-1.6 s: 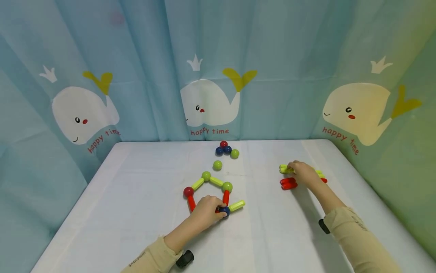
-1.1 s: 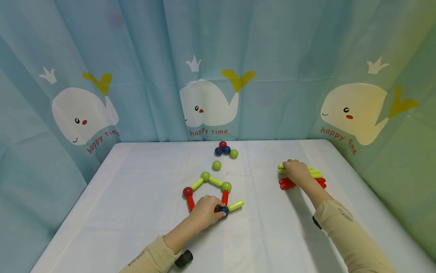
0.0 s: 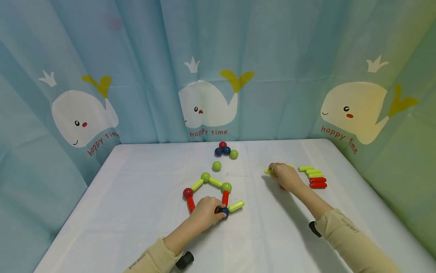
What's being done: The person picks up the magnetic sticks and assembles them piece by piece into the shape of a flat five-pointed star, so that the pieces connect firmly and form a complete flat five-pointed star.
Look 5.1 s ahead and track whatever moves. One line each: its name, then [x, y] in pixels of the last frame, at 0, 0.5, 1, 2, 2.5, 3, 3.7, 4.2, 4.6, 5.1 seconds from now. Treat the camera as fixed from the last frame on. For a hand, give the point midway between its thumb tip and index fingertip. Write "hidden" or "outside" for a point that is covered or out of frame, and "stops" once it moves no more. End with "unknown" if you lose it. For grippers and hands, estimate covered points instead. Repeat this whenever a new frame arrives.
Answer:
lime green magnetic stick: [271, 171] [249, 183] [240, 191] [237, 194] stops
dark blue magnetic ball: [227, 151] [227, 151] [227, 151] [227, 151] [227, 151] [227, 151] [225, 150] [225, 150] [227, 149] [236, 168]
right hand: [279, 173] [257, 184] [248, 191] [244, 194] [243, 189] [241, 156] [232, 150] [231, 152] [233, 149] [243, 167]

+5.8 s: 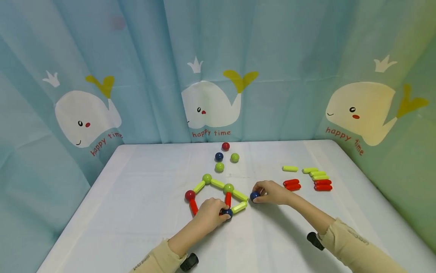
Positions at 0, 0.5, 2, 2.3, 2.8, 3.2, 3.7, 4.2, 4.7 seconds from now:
lime green magnetic stick: [240, 196] [240, 196] [236, 218] [228, 222] [211, 225] stops
dark blue magnetic ball: [255, 196] [251, 202] [243, 233] [228, 238] [205, 241] stops
left hand: [238, 214] [238, 214] [222, 229] [212, 225] [199, 215] [219, 211] [225, 212] stops
right hand: [261, 199] [257, 203] [256, 198] [256, 199] [256, 199] [261, 194] [285, 167] [290, 167] [296, 169]

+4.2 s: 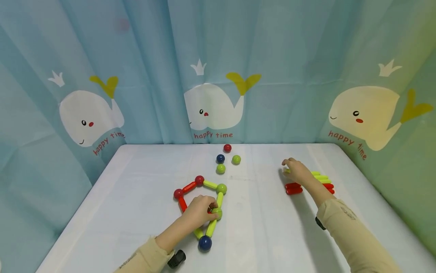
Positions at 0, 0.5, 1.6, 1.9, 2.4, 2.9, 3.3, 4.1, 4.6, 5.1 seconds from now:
dark blue magnetic ball: [205, 243] [205, 243] [205, 243] [205, 243] [210, 242] [215, 241] stops
lime green magnetic stick: [290, 171] [290, 171] [266, 175] [257, 180] [243, 192] [237, 203] stops
right hand: [292, 170] [297, 172] [273, 175] [262, 180] [249, 193] [243, 205] [241, 206] [267, 185] [302, 168] [314, 170]

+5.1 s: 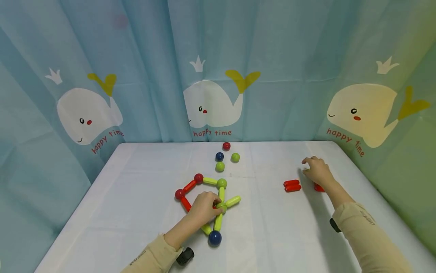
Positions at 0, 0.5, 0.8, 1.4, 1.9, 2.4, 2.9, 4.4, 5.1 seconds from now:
lime green magnetic stick: [310, 171] [310, 170] [307, 170] [302, 166] [287, 163] [263, 169] [242, 181] [233, 190] [233, 190]
right hand: [312, 168] [314, 170] [314, 170] [311, 166] [293, 164] [270, 170] [249, 182] [239, 187] [246, 158]

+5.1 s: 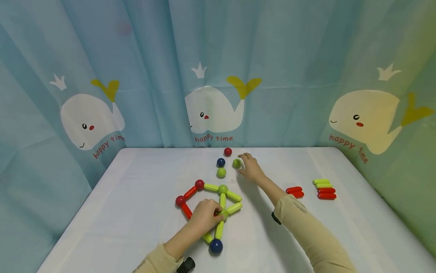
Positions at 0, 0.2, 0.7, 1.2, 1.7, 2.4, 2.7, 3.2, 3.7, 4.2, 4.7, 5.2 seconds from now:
dark blue magnetic ball: [216, 246] [216, 246] [216, 246] [216, 246] [216, 246] [216, 246] [216, 246] [216, 246] [216, 246] [216, 246] [214, 245] [205, 246]
green magnetic ball: [237, 163] [237, 163] [237, 165] [240, 169] [245, 171] [250, 174] [248, 179] [246, 189] [246, 201] [245, 201] [245, 202] [248, 212]
right hand: [248, 163] [247, 163] [245, 166] [247, 171] [252, 174] [256, 175] [254, 180] [253, 189] [254, 200] [253, 203] [252, 204] [255, 213]

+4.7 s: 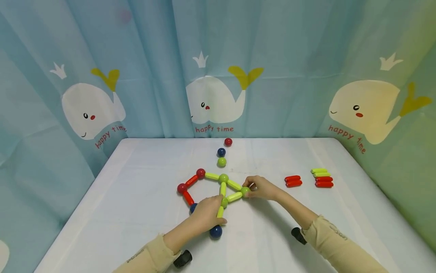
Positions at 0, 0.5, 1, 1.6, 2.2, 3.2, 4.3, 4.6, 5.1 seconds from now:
magnetic stick-and-ball frame: [206, 192] [209, 192] [215, 190] [215, 189] [213, 187] stops
lime green magnetic stick: [220, 215] [215, 216] [209, 215] [198, 210] hidden [188, 200] stops
dark blue magnetic ball: [215, 231] [206, 232] [192, 228] [183, 212] [174, 198] stops
lime green magnetic stick: [234, 196] [235, 203] [231, 214] [218, 217] [208, 214] [207, 216] hidden hidden hidden
lime green magnetic stick: [234, 184] [238, 191] [242, 205] [232, 213] [222, 214] stops
green magnetic ball: [245, 191] [248, 201] [245, 219] [229, 229] [215, 228] stops
lime green magnetic stick: [320, 171] [320, 171] [320, 171] [320, 171] [320, 171] [314, 170] [289, 165] [273, 170] [254, 184]
left hand: [233, 211] [230, 213] [223, 213] [212, 207] [206, 201] [238, 202] stops
right hand: [252, 193] [255, 201] [263, 196] [287, 177] [322, 169] [321, 172] [294, 166] [279, 172] [261, 186]

